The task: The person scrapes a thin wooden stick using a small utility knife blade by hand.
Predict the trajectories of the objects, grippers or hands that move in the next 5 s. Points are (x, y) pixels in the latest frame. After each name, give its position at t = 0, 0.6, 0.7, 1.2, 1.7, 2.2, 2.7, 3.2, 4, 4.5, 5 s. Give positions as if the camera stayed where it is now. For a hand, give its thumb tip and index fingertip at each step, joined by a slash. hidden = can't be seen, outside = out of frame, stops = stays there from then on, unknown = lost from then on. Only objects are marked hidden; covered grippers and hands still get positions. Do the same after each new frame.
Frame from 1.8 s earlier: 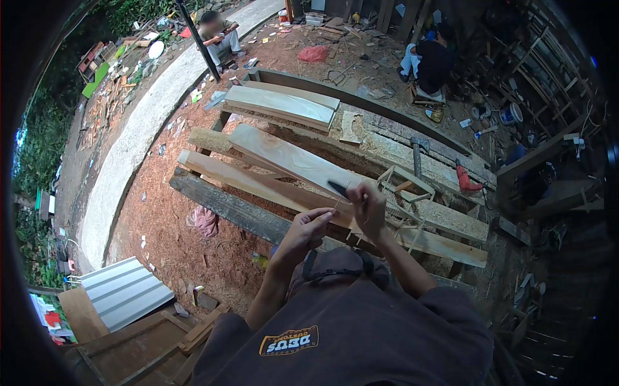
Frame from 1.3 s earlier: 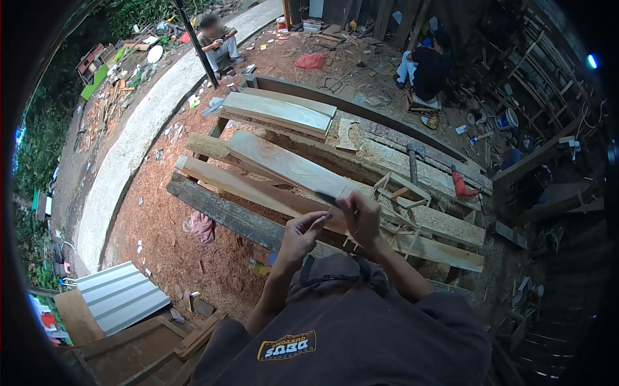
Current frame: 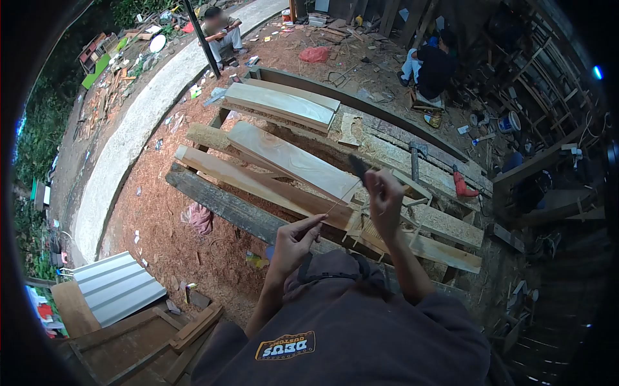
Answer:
small utility knife: (365, 178) (347, 188) (337, 208) (316, 220) (314, 226) (332, 216) (290, 233) (283, 244) (290, 243) (351, 206) (326, 243)
thin wooden stick: (344, 196) (339, 182) (342, 182) (329, 189) (331, 195) (311, 207) (290, 206) (289, 223) (300, 219) (304, 225) (332, 219)
left hand: (319, 226)/(324, 215) (317, 220)/(320, 210) (318, 221)/(322, 209) (308, 225)/(312, 214) (306, 233)/(311, 227) (288, 247)/(291, 234) (273, 253)/(276, 238) (272, 264)/(275, 249) (284, 249)/(289, 245) (286, 256)/(289, 241) (308, 260)/(312, 245)
right hand: (369, 173)/(371, 184) (350, 190)/(351, 195) (340, 203)/(338, 203) (315, 226)/(317, 212) (311, 235)/(313, 219) (327, 222)/(331, 212) (288, 240)/(289, 226) (283, 253)/(280, 242) (285, 252)/(285, 234) (347, 214)/(348, 202) (322, 251)/(320, 233)

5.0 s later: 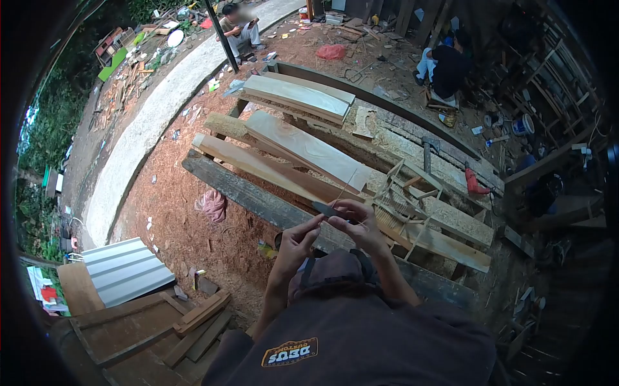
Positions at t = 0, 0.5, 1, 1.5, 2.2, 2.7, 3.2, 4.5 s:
small utility knife: (335, 213) (364, 194) (361, 198) (375, 192) (351, 213) (344, 218) (365, 197) (388, 189)
thin wooden stick: (341, 192) (359, 186) (369, 184) (371, 188) (360, 192) (354, 195) (351, 182) (349, 189)
left hand: (317, 230)/(322, 218) (336, 228)/(341, 215) (350, 211)/(351, 203) (352, 215)/(357, 206) (341, 219)/(347, 211) (335, 224)/(340, 220) (335, 216)/(340, 204) (337, 221)/(342, 208)
right hand: (330, 220)/(329, 203) (363, 198)/(361, 186) (361, 206)/(357, 193) (369, 201)/(368, 191) (354, 211)/(355, 196) (341, 225)/(343, 215) (362, 203)/(369, 194) (383, 194)/(390, 191)

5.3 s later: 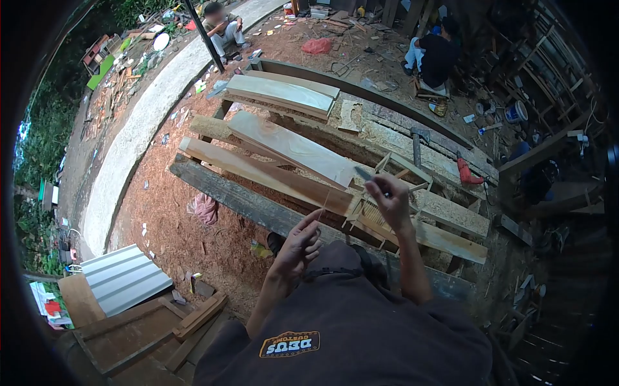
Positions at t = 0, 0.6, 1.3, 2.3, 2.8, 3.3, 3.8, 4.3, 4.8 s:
small utility knife: (374, 182) (369, 192) (306, 230) (202, 200) (212, 171) (248, 146) (220, 166) (249, 178) (302, 142)
thin wooden stick: (328, 192) (324, 205) (277, 224) (216, 173) (206, 153) (222, 161) (233, 148) (264, 152) (262, 169)
left hand: (315, 223)/(322, 211) (297, 221)/(296, 213) (253, 220)/(262, 216) (203, 211)/(208, 198) (187, 192)/(197, 185) (197, 199)/(206, 192) (218, 187)/(225, 178) (246, 186)/(251, 185) (241, 199)/(249, 191)
right hand: (364, 187)/(371, 183) (350, 190)/(351, 194) (289, 222)/(291, 225) (198, 208)/(200, 188) (205, 178)/(213, 167) (238, 154)/(245, 148) (218, 168)/(219, 168) (243, 185)/(246, 170) (296, 144)/(302, 140)

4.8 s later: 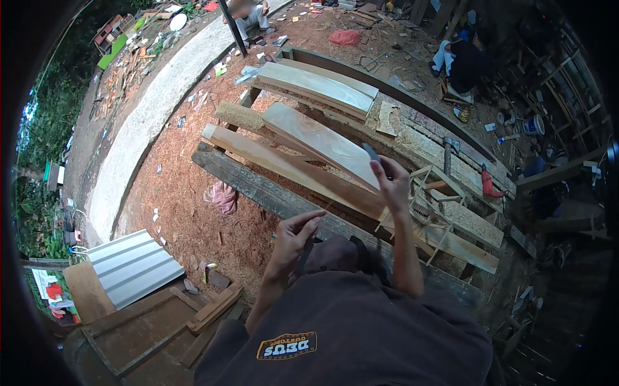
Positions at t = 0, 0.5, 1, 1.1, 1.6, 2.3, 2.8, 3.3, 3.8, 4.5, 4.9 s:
small utility knife: (377, 160) (332, 195) (339, 190) (346, 188) (344, 198) (335, 205) (354, 178) (316, 217) (326, 206) (332, 195) (342, 195)
thin wooden stick: (340, 189) (344, 170) (348, 170) (353, 173) (339, 172) (342, 188) (315, 179) (327, 194) (337, 180) (335, 178) (343, 176)
left hand: (317, 221)/(323, 211) (315, 211)/(318, 198) (330, 205)/(336, 197) (332, 208)/(338, 199) (318, 207)/(322, 194) (322, 218)/(327, 206) (302, 217)/(305, 205) (314, 224)/(320, 215) (318, 214)/(324, 201) (319, 216)/(324, 203) (327, 212)/(332, 199)
right hand: (372, 163)/(376, 158) (326, 202)/(326, 185) (334, 195)/(335, 189) (341, 195)/(342, 189) (338, 206)/(349, 192) (332, 205)/(350, 201) (341, 182)/(357, 190) (310, 225)/(333, 220) (319, 215)/(343, 210) (328, 197)/(349, 199) (335, 200)/(355, 201)

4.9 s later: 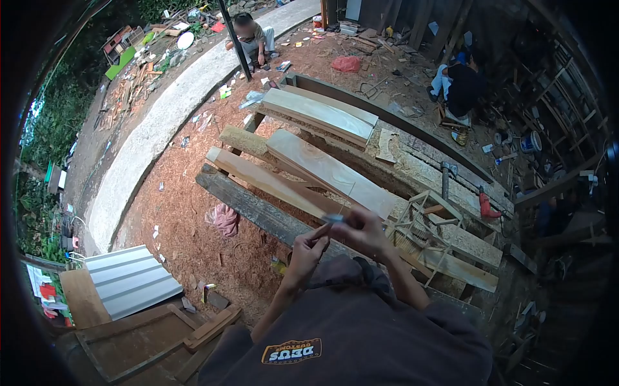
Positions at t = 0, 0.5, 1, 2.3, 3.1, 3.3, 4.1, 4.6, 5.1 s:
small utility knife: (343, 220) (356, 212) (362, 208) (329, 233) (348, 215) (352, 212) (363, 220) (347, 208) (335, 220)
thin wooden stick: (344, 203) (352, 197) (351, 208) (337, 219) (344, 213) (349, 212) (359, 209) (338, 211) (341, 208)
left hand: (329, 236)/(333, 225) (333, 233)/(338, 220) (333, 245)/(338, 234) (318, 241)/(322, 232) (322, 244)/(325, 233) (325, 243)/(329, 232) (326, 244)/(332, 234) (312, 245)/(317, 235) (317, 244)/(321, 235)
right hand: (337, 225)/(355, 226) (344, 217)/(362, 221) (351, 212)/(366, 219) (326, 237)/(324, 222) (345, 217)/(340, 212) (347, 220)/(343, 212) (362, 212)/(349, 214) (351, 209)/(338, 222) (341, 214)/(336, 230)

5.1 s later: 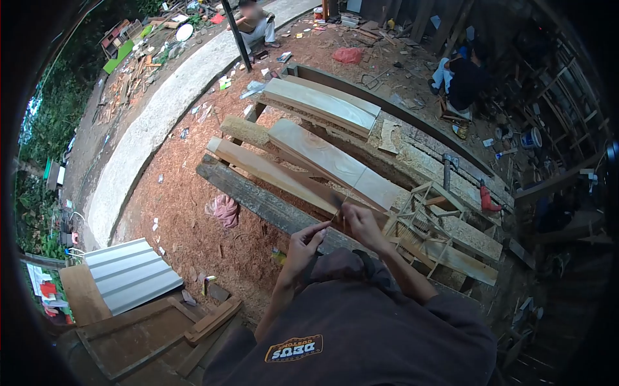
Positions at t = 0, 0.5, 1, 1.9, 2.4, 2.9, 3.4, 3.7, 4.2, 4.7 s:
small utility knife: (342, 208) (357, 201) (361, 197) (346, 215) (358, 207) (374, 192) (376, 194) (361, 200) (371, 186) (360, 204)
thin wooden stick: (348, 196) (362, 190) (362, 186) (358, 197) (366, 189) (375, 180) (375, 184) (369, 181) (363, 183) (372, 185)
left hand: (324, 233)/(328, 224) (335, 230)/(341, 219) (335, 225)/(341, 214) (333, 231)/(340, 222) (338, 225)/(343, 217) (348, 217)/(354, 209) (348, 216)/(353, 211) (343, 218)/(348, 213) (341, 215)/(345, 211) (348, 214)/(350, 210)
right hand: (349, 202)/(343, 219) (365, 194)/(350, 208) (367, 196)/(359, 209) (353, 212)/(351, 221) (363, 204)/(360, 223) (377, 188)/(370, 204) (379, 192)/(374, 209) (363, 198)/(361, 212) (369, 187)/(366, 202) (367, 200)/(364, 211)

